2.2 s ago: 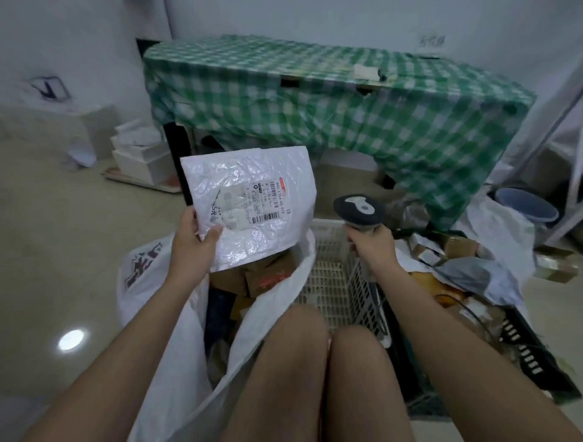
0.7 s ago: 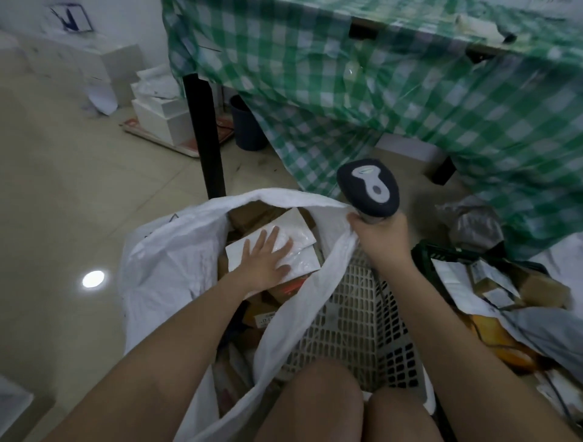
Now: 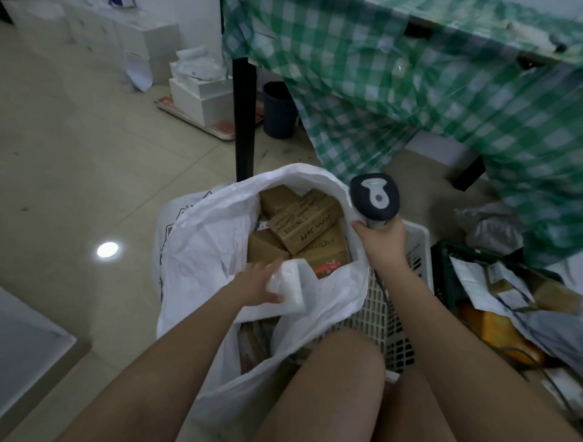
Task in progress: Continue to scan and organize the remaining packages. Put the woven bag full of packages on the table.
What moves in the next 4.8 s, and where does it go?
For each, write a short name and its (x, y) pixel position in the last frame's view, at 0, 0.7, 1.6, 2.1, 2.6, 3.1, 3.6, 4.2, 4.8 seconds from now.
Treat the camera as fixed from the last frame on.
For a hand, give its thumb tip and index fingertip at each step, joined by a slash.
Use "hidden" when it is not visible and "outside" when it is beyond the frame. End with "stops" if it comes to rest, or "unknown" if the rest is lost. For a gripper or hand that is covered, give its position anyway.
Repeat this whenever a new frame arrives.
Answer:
handheld barcode scanner: (374, 199) (372, 223) (344, 233) (341, 225) (399, 9) (502, 57) (566, 107) (546, 121) (573, 63)
large white woven bag: (255, 278) (258, 287) (249, 284) (243, 282) (282, 196) (317, 224) (323, 260) (323, 227) (320, 205)
large white bubble mailer: (278, 292) (288, 316) (246, 329) (246, 329) hidden hidden hidden hidden hidden
left hand: (284, 295)/(280, 252) (289, 321)/(286, 300) (207, 273)/(156, 266) (196, 273)/(189, 252) (227, 15)/outside (227, 58)/(221, 29) (232, 93)/(241, 41) (247, 86)/(249, 80) (184, 7)/outside
right hand: (354, 220)/(368, 206) (344, 247)/(365, 230) (337, 255)/(348, 244) (333, 249)/(338, 247) (384, 53)/(390, 27) (471, 101)/(483, 80) (535, 153)/(545, 140) (515, 145)/(530, 141) (541, 101)/(555, 93)

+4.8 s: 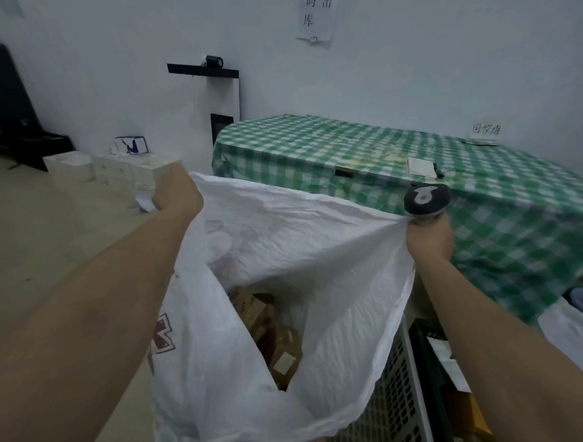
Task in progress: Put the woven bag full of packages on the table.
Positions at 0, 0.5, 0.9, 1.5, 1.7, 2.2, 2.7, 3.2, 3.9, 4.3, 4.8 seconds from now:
handheld barcode scanner: (426, 201) (448, 215) (440, 209) (543, 275) outside outside outside outside outside outside outside
large white woven bag: (278, 314) (293, 321) (288, 305) (278, 309) (284, 302) (315, 335) stops
cardboard box with red-printed tape: outside outside outside outside outside outside outside outside (523, 400) (491, 402) (477, 387)
left hand: (182, 194)/(172, 170) (247, 186)/(241, 192) (230, 162)/(219, 157) (378, 213)/(377, 192) (466, 279)/(466, 258) outside/(527, 435) outside outside/(517, 437) outside/(541, 425) outside/(519, 437) (485, 387)/(476, 380)
right hand: (416, 224)/(425, 217) (431, 242)/(442, 232) (419, 230)/(430, 229) (517, 292)/(531, 289) outside outside outside outside outside (542, 441)/(544, 434) outside/(552, 435)

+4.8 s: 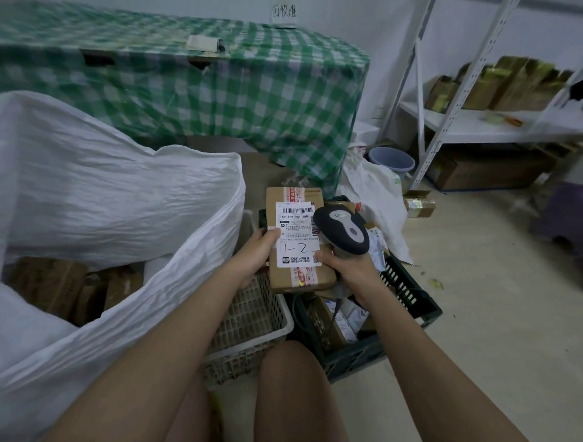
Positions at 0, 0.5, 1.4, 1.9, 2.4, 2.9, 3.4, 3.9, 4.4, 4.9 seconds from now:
handheld barcode scanner: (342, 231) (339, 239) (330, 214) (260, 193) (383, 252) (402, 249) (398, 249) (316, 227) (299, 224) (285, 243)
cardboard box with red-printed tape: (297, 239) (289, 241) (241, 193) (135, 247) (146, 278) stops
gray plastic mailer: (376, 248) (376, 248) (376, 248) (376, 248) (376, 248) (359, 242) (348, 230) (272, 247) (255, 242) (248, 236)
left hand: (279, 229)/(280, 230) (282, 242)/(269, 229) (218, 203)/(196, 182) (118, 241)/(81, 192) (289, 237)/(287, 220) (356, 266)/(352, 239) (334, 221)/(335, 228) (242, 221)/(257, 219) (246, 249)/(227, 238) (245, 245)/(225, 229)
right hand: (318, 256)/(323, 240) (324, 254)/(330, 244) (311, 228)/(319, 224) (245, 210)/(255, 209) (367, 260)/(374, 261) (387, 255)/(390, 260) (378, 257)/(383, 256) (295, 244)/(304, 230) (277, 236)/(289, 229) (278, 264)/(282, 262)

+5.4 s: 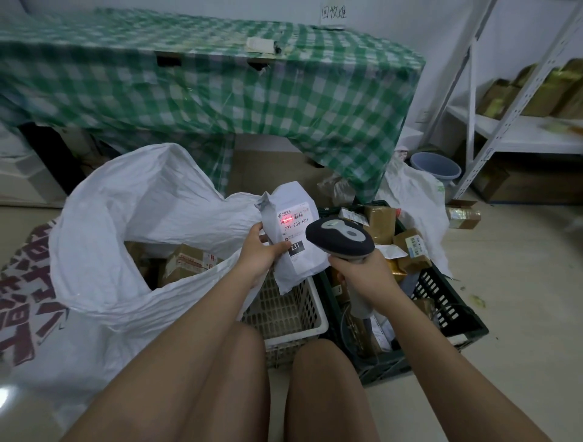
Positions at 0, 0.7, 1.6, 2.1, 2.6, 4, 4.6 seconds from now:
handheld barcode scanner: (340, 239) (293, 219) (416, 255) (410, 248) (359, 221) (304, 250) (307, 251)
gray plastic mailer: (293, 233) (179, 229) (156, 250) (144, 260) stops
small white mailer with red logo: (392, 252) (392, 252) (380, 250) (360, 227) (307, 234) (270, 248) (270, 247)
left hand: (292, 242)/(270, 223) (178, 240)/(156, 207) (379, 258)/(378, 247) (339, 226)/(341, 225) (280, 226)/(286, 223) (254, 241)/(258, 237) (252, 242)/(254, 237)
right hand: (330, 258)/(334, 259) (280, 235)/(289, 231) (399, 263)/(403, 264) (393, 254)/(395, 255) (339, 229)/(348, 227) (301, 266)/(308, 276) (302, 267)/(307, 273)

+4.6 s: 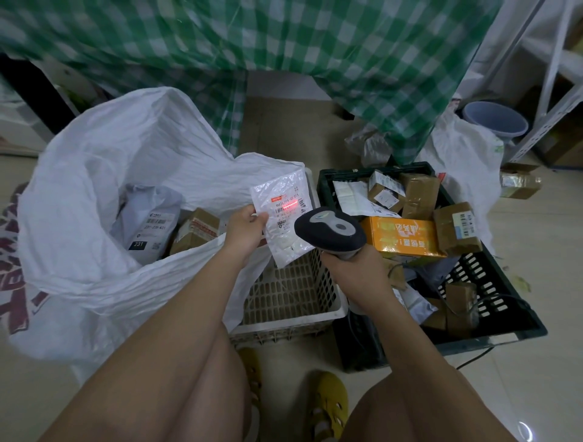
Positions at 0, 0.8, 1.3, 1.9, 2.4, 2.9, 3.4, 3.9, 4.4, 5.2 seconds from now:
handheld barcode scanner: (331, 231) (325, 212) (361, 212) (430, 219) (413, 217) (421, 209) (396, 199) (375, 198) (367, 190) (350, 222)
small white mailer with red logo: (286, 215) (200, 218) (224, 230) stops
small cardboard box with black tape: (386, 191) (386, 191) (386, 191) (386, 191) (387, 190) (378, 172) (335, 185) (318, 199) (314, 221) (294, 195)
left hand: (263, 212)/(266, 205) (201, 228)/(200, 217) (250, 232)/(231, 224) (372, 199)/(365, 192) (389, 187)/(372, 185) (375, 186)/(363, 177) (345, 216)/(289, 183) (289, 185)/(286, 196) (299, 239)/(295, 226) (283, 217)/(281, 208)
right hand: (323, 251)/(330, 260) (314, 229)/(316, 237) (350, 227)/(354, 238) (411, 228)/(415, 235) (398, 226)/(401, 232) (409, 213)/(405, 217) (362, 207)/(386, 202) (340, 219)/(363, 207) (352, 204)/(365, 195) (346, 243)/(351, 250)

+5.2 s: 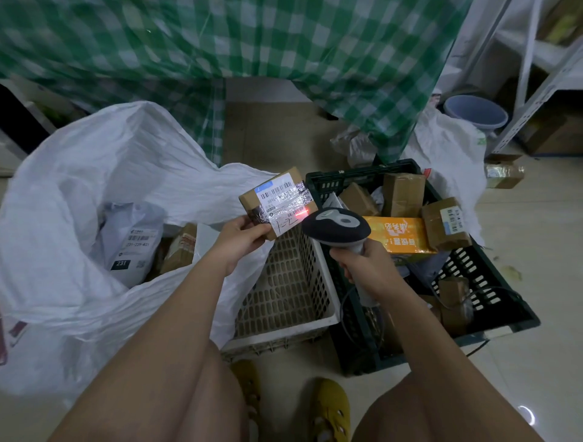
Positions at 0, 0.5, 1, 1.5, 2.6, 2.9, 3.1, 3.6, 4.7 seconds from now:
handheld barcode scanner: (336, 229) (335, 227) (302, 211) (319, 216) (388, 210) (415, 199) (413, 196) (356, 205) (298, 225)
small cardboard box with black tape: (279, 202) (277, 203) (175, 198) hidden hidden (171, 248) stops
flat white envelope: (334, 202) (334, 202) (334, 202) hidden (342, 220) (354, 183) (333, 196) (285, 233) (271, 217)
left hand: (269, 226)/(266, 217) (268, 227)/(264, 218) (176, 226)/(163, 182) (201, 227)/(201, 221) (344, 208)/(343, 208) (340, 161)/(339, 167) (304, 170)/(305, 175) (244, 210)/(247, 205) (246, 227)/(247, 212)
right hand: (334, 249)/(339, 257) (333, 249)/(340, 256) (297, 228)/(301, 234) (314, 233)/(320, 242) (376, 221)/(378, 224) (387, 208)/(395, 207) (379, 204)/(395, 202) (330, 229)/(344, 219) (289, 243)/(299, 262)

